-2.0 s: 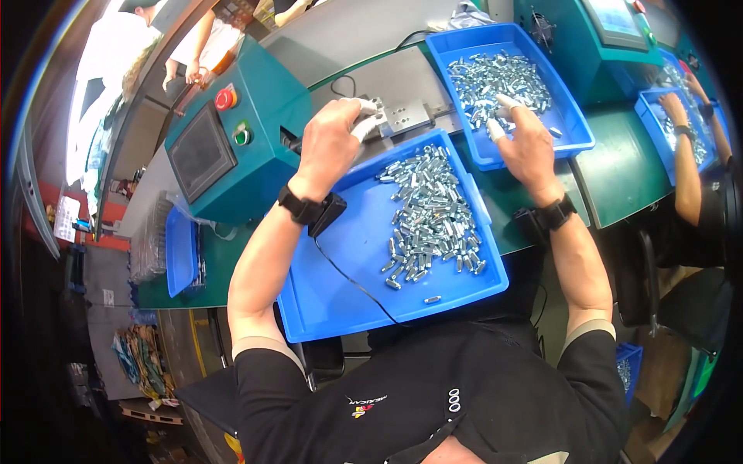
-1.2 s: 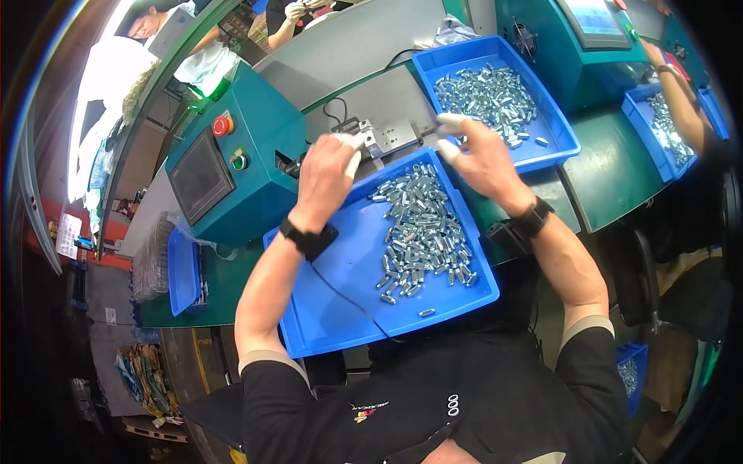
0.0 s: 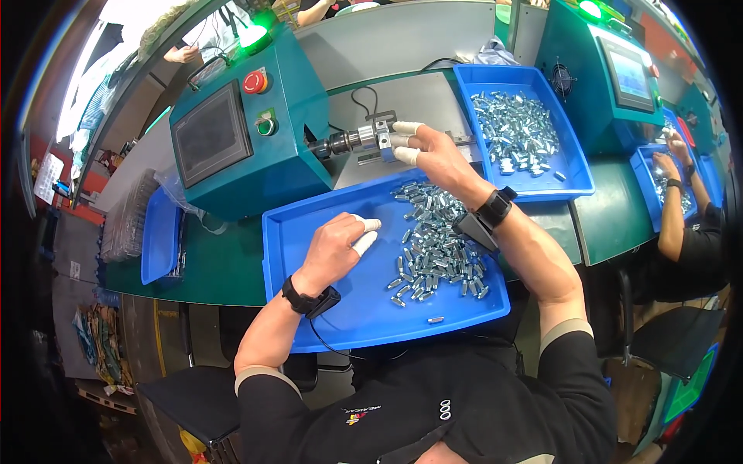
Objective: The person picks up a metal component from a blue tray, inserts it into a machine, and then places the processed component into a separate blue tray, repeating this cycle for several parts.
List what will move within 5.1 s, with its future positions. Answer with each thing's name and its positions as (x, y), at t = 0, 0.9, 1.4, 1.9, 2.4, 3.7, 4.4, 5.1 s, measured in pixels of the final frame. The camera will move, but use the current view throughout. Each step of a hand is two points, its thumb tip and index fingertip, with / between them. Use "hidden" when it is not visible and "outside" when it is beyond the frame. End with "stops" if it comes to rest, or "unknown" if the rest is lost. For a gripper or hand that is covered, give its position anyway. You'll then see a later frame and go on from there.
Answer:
small silver metal fitting: hidden (400, 119) (431, 122) hidden hidden hidden hidden hidden
small silver metal fitting: hidden (398, 277) (391, 246) (403, 130) (395, 129) hidden hidden (404, 125)
left hand: (372, 237)/(377, 226) (391, 286)/(393, 275) (387, 255)/(389, 246) (398, 131)/(399, 125) (392, 130)/(398, 122) (387, 249)/(390, 237) stops
right hand: (397, 152)/(394, 126) (395, 118)/(411, 91) (433, 119)/(443, 94) (493, 158)/(503, 140) (491, 160)/(499, 143) (398, 158)/(399, 130) (409, 132)/(416, 116) (401, 128)/(411, 101)

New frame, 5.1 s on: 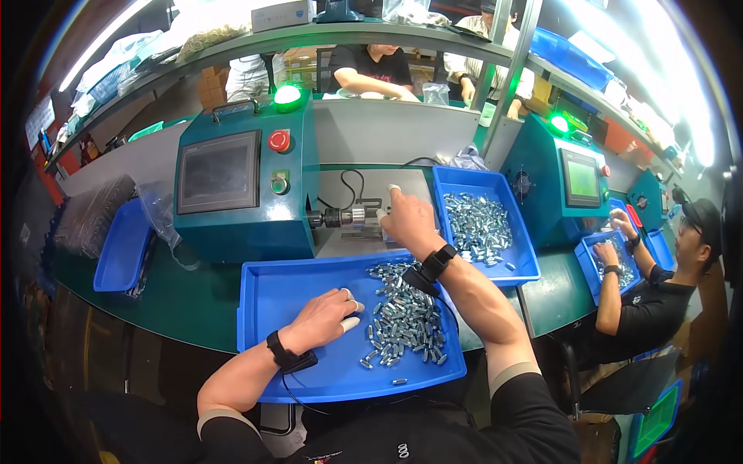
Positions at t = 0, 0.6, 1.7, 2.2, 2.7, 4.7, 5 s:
small silver metal fitting: (356, 313) (355, 322) (381, 289) (381, 209) (374, 212) hidden hidden
left hand: (356, 322)/(361, 310) (355, 331)/(360, 318) (376, 297)/(384, 285) (378, 211)/(380, 203) (370, 213)/(375, 206) (355, 315)/(359, 304) (355, 315)/(359, 303)
right hand: (382, 214)/(394, 192) (449, 242)/(460, 221) (468, 305)/(472, 292) (466, 307)/(470, 294) (466, 307)/(471, 294) (385, 237)/(383, 216) (384, 239)/(382, 219)

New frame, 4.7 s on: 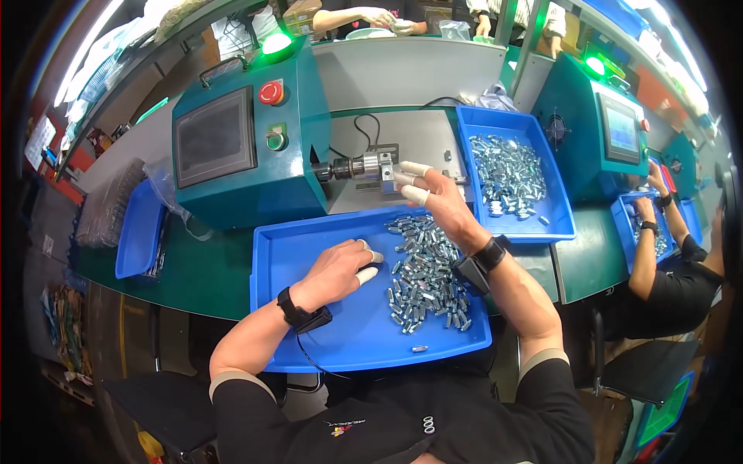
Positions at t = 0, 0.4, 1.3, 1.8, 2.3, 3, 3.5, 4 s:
small silver metal fitting: hidden hidden (406, 163) (397, 154) (445, 154) hidden hidden hidden
small silver metal fitting: hidden hidden hidden hidden hidden (402, 242) (387, 241) (363, 253)
left hand: (375, 273)/(379, 260) (375, 272)/(379, 260) (373, 272)/(377, 259) (372, 271)/(377, 257) (367, 268)/(372, 257) (396, 252)/(400, 241) (383, 250)/(386, 239) (359, 256)/(358, 246)
right hand: (404, 186)/(403, 162) (403, 189)/(402, 166) (411, 166)/(428, 139) (402, 162)/(410, 150) (438, 160)/(448, 137) (485, 185)/(500, 160) (478, 190)/(489, 168) (479, 188)/(487, 171)

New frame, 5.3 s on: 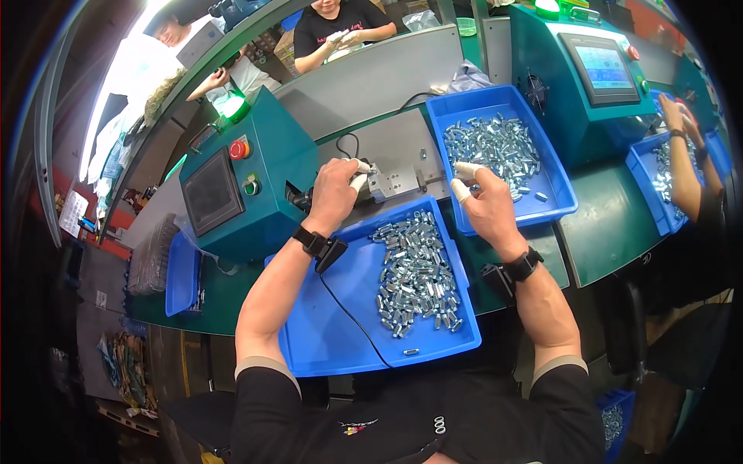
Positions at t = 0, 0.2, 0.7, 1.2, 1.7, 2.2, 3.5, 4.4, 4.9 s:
small silver metal fitting: (369, 173) (368, 172) (369, 173) hidden hidden hidden (386, 174) hidden hidden
left hand: (360, 177)/(365, 170) (360, 176)/(365, 169) (363, 177)/(367, 171) (364, 201)/(369, 189) (362, 275)/(364, 264) (366, 277)/(368, 265) (368, 275)/(368, 263) (364, 271)/(366, 260) (363, 265)/(365, 256)
right hand: (455, 182)/(458, 165) (454, 184)/(457, 167) (456, 182)/(457, 165) (455, 182)/(457, 164) (389, 199)/(392, 164) (384, 192)/(386, 170) (378, 170)/(391, 156) (482, 170)/(493, 141) (518, 234)/(519, 227)

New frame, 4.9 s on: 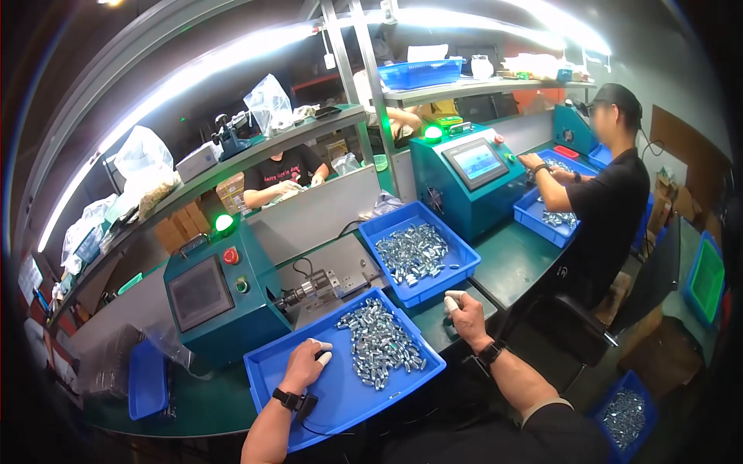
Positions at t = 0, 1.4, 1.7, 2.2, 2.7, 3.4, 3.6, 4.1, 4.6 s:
small silver metal fitting: hidden hidden (346, 329) (343, 336) (333, 341) (330, 277) (331, 280) hidden hidden
left hand: (331, 356)/(331, 349) (344, 341)/(344, 329) (340, 338)/(340, 330) (342, 342)/(339, 335) (331, 346)/(328, 340) (326, 282)/(328, 275) (323, 283)/(327, 277) (327, 298)/(331, 289) (335, 361)/(335, 351)
right hand: (446, 298)/(446, 295) (458, 308)/(455, 299) (454, 311)/(453, 303) (454, 312)/(451, 302) (419, 295)/(412, 288) (386, 281)/(380, 275) (383, 287)/(379, 280) (380, 287)/(377, 278) (349, 290)/(349, 273)

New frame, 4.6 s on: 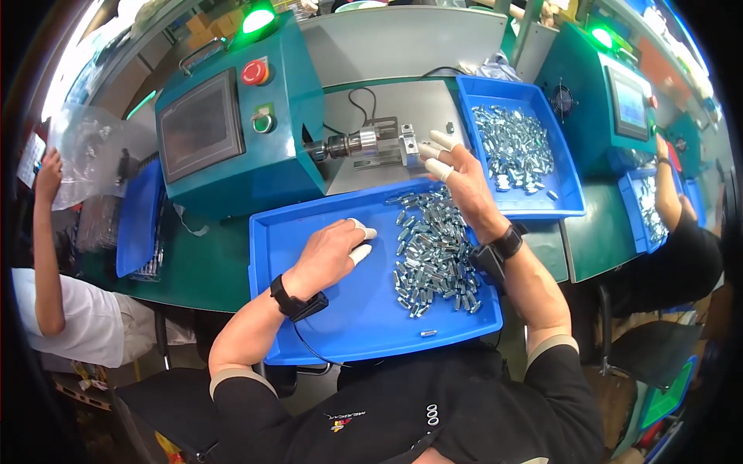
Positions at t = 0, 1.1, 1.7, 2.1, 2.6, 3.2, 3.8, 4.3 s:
small silver metal fitting: hidden hidden hidden hidden hidden (359, 233) (386, 216) (399, 135)
left hand: (368, 250)/(372, 236) (371, 259)/(375, 240) (368, 256)/(373, 239) (365, 258)/(370, 240) (360, 253)/(367, 237) (361, 244)/(366, 228) (383, 222)/(385, 214) (388, 140)/(396, 131)
right hand: (425, 164)/(428, 135) (440, 149)/(437, 131) (447, 152)/(445, 132) (426, 168)/(425, 141) (394, 136)/(404, 109) (490, 160)/(501, 134) (509, 170)/(516, 157) (509, 173)/(514, 160)

